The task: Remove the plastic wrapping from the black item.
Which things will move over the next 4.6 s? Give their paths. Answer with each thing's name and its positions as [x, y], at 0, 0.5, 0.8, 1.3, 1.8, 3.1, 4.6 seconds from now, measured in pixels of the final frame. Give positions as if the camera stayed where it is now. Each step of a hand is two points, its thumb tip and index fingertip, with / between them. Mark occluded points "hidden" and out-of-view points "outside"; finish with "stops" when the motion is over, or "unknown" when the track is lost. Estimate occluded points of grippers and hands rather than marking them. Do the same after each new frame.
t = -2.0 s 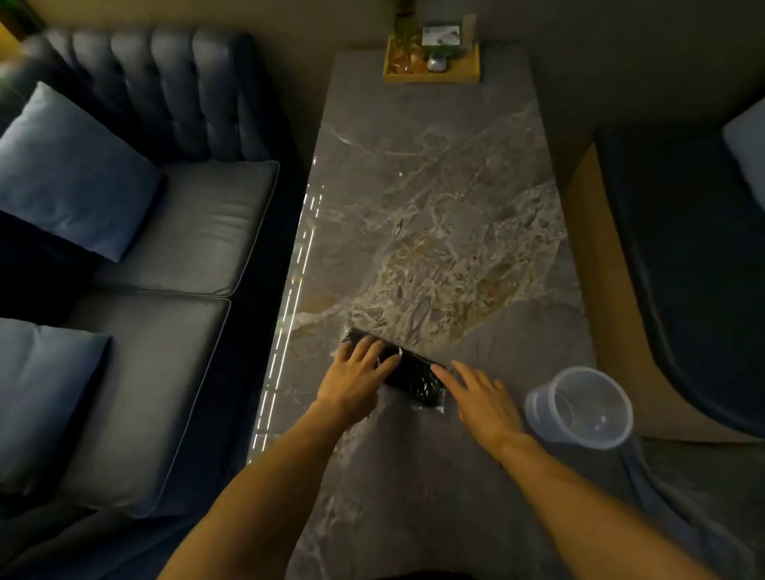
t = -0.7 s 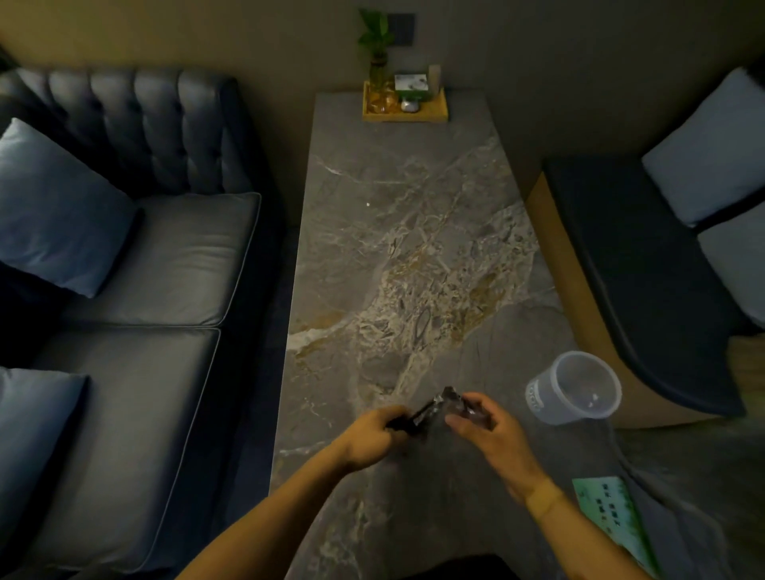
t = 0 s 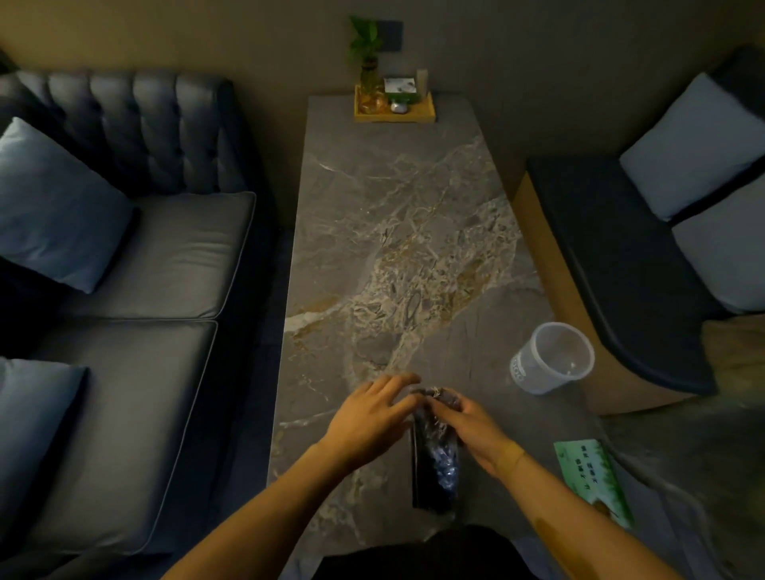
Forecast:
bundle of black straws: [434, 457] [452, 461] [450, 460] [449, 455] [442, 444] [421, 379] [446, 354]
clear plastic wrapping: [438, 448] [452, 445] [450, 449] [447, 440] [444, 436] [440, 384] [451, 369]
left hand: [411, 422]/[423, 394] [437, 404]/[438, 394] [441, 369]/[439, 373] [425, 366]/[428, 376] [420, 366]/[427, 372] [410, 327]/[414, 328] [413, 338]/[418, 336]
right hand: [425, 401]/[419, 393] [462, 471]/[442, 396] [449, 412]/[441, 402] [444, 392]/[435, 398] [424, 389]/[443, 368] [487, 367]/[478, 348] [499, 333]/[506, 355]

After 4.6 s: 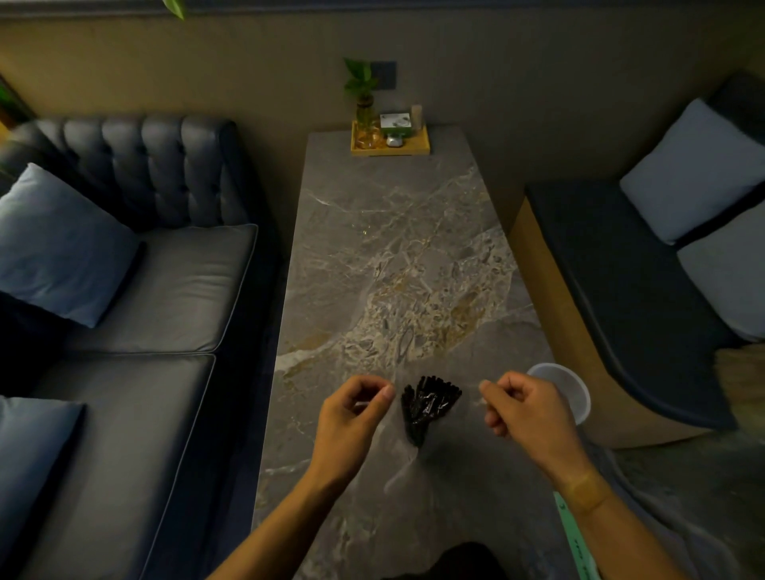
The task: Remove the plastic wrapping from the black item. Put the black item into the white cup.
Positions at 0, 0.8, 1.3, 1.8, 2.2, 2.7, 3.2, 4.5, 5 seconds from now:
bundle of black straws: [426, 408] [420, 397] [427, 395] [431, 383] [444, 376] [477, 372] [500, 374] [567, 405] [567, 405]
clear plastic wrapping: [430, 425] [408, 407] [409, 401] [473, 387] [547, 390] [594, 399] [618, 390] [701, 337] [655, 313]
left hand: [392, 391]/[395, 390] [379, 406]/[390, 400] [362, 425]/[363, 430] [366, 376]/[364, 367] [410, 350]/[406, 340] [454, 331]/[455, 323] [488, 313]/[493, 303] [617, 233]/[627, 218] [523, 197]/[519, 183]
right hand: [480, 385]/[488, 409] [429, 372]/[433, 369] [454, 350]/[458, 351] [555, 348]/[555, 347] [591, 364]/[592, 362] [607, 377]/[604, 376] [617, 380]/[618, 381] [628, 377]/[628, 379] [630, 349]/[628, 350]

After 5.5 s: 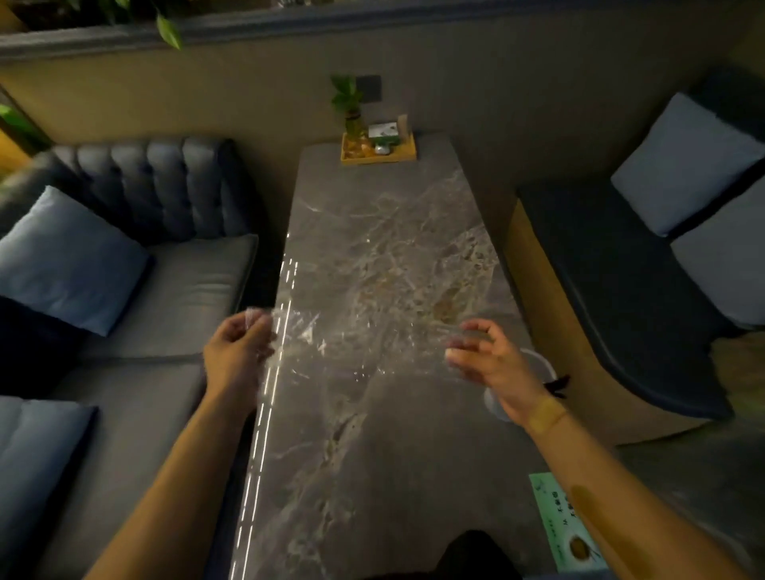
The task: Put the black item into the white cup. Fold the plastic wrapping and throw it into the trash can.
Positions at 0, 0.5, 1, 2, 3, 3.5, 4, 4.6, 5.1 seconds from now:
bundle of black straws: [556, 386] [556, 386] [556, 386] [556, 386] [532, 373] [541, 367] [534, 373] [509, 370] [505, 365]
clear plastic wrapping: [362, 343] [317, 473] [331, 491] [389, 469] stops
left hand: [269, 327]/[264, 325] [256, 466]/[254, 460] [274, 473]/[266, 462] [473, 425]/[467, 387] [566, 393]/[532, 324] [568, 385]/[557, 336] [564, 384]/[545, 333] [540, 384]/[507, 334] [540, 376]/[498, 327]
right hand: [446, 351]/[456, 331] [417, 445]/[417, 427] [434, 466]/[433, 452] [562, 444]/[570, 413] [517, 388]/[513, 354] [525, 378]/[528, 344] [515, 372]/[520, 354] [501, 388]/[510, 353] [497, 393]/[515, 339]

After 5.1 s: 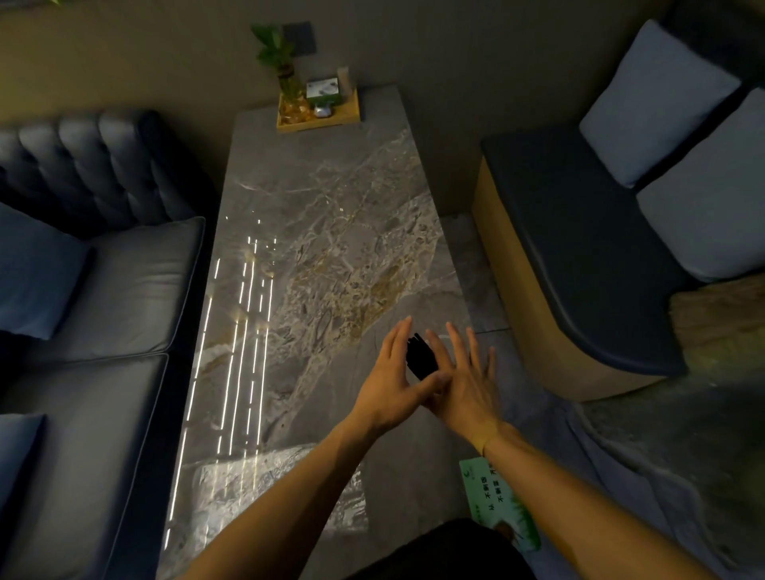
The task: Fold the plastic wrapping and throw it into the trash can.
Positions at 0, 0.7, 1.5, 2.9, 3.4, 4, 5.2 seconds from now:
bundle of black straws: [421, 358] [439, 370] [427, 363] stops
clear plastic wrapping: [269, 490] [269, 490] [269, 490] [269, 490] [225, 517] [223, 520] outside
left hand: [448, 372]/[411, 318] [435, 343]/[425, 345] [439, 360]/[423, 324] [293, 478]/[294, 455] [219, 514]/[229, 451] [244, 499]/[242, 466] outside
right hand: [415, 388]/[433, 328] [416, 386]/[433, 335] [418, 391]/[434, 332] [446, 475]/[454, 455] [339, 516]/[380, 488] [334, 524]/[344, 520] outside

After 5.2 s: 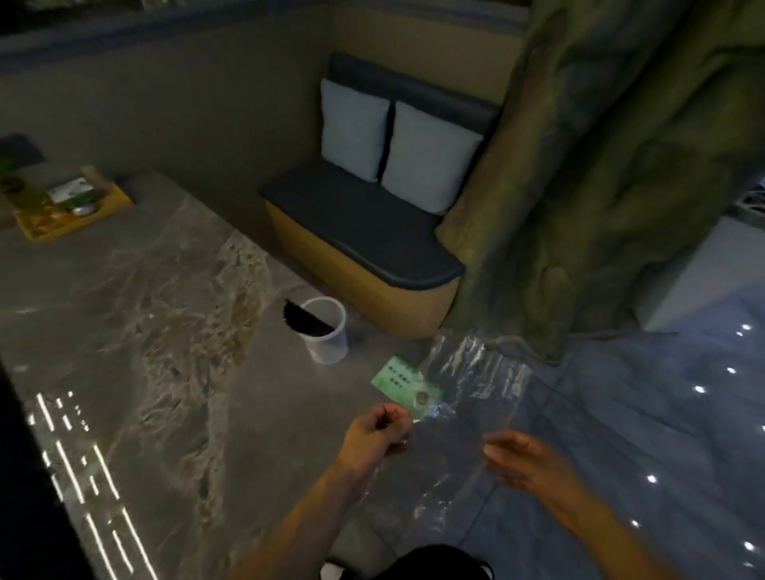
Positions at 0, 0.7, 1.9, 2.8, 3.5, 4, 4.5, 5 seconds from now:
clear plastic wrapping: [452, 431] outside outside outside outside outside outside outside
left hand: [408, 428]/[407, 424] [627, 430]/[631, 423] [740, 317]/[747, 311] outside outside outside outside outside
right hand: [487, 451]/[483, 442] [739, 498]/[737, 499] outside outside outside outside outside outside

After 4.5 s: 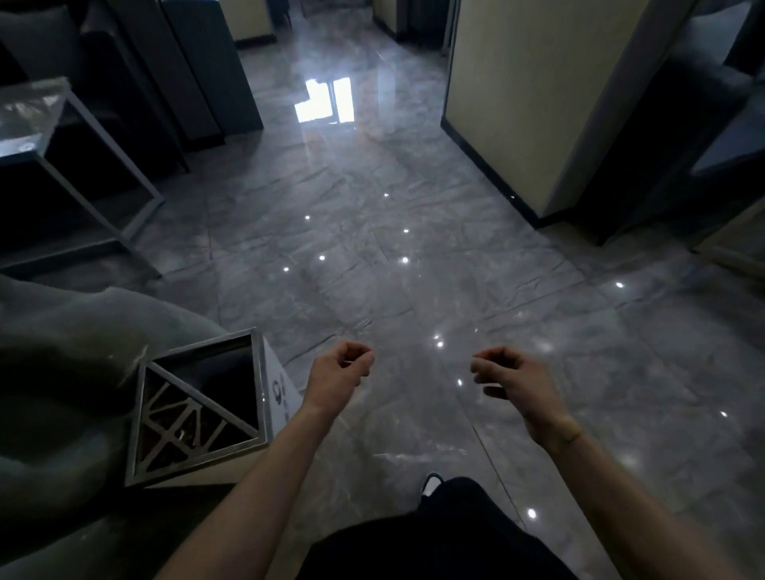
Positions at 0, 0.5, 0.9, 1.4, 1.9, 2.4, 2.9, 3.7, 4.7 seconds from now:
clear plastic wrapping: [421, 365] [404, 277] [341, 218] [261, 210] [200, 247] [250, 305] [252, 331] [230, 343] [241, 358]
left hand: [371, 353]/[373, 351] [361, 280]/[363, 278] [307, 232]/[307, 229] [229, 238]/[228, 234] [189, 285]/[187, 282] [252, 342]/[251, 343] [262, 368]/[258, 368] [255, 360]/[229, 363] [255, 373]/[240, 382]
right hand: [475, 358]/[474, 357] [446, 267]/[446, 268] [376, 205]/[376, 206] [283, 190]/[283, 191] [203, 214]/[205, 217] [225, 283]/[232, 284] [238, 288]/[219, 301] [220, 318]/[213, 329] [243, 334]/[231, 349]

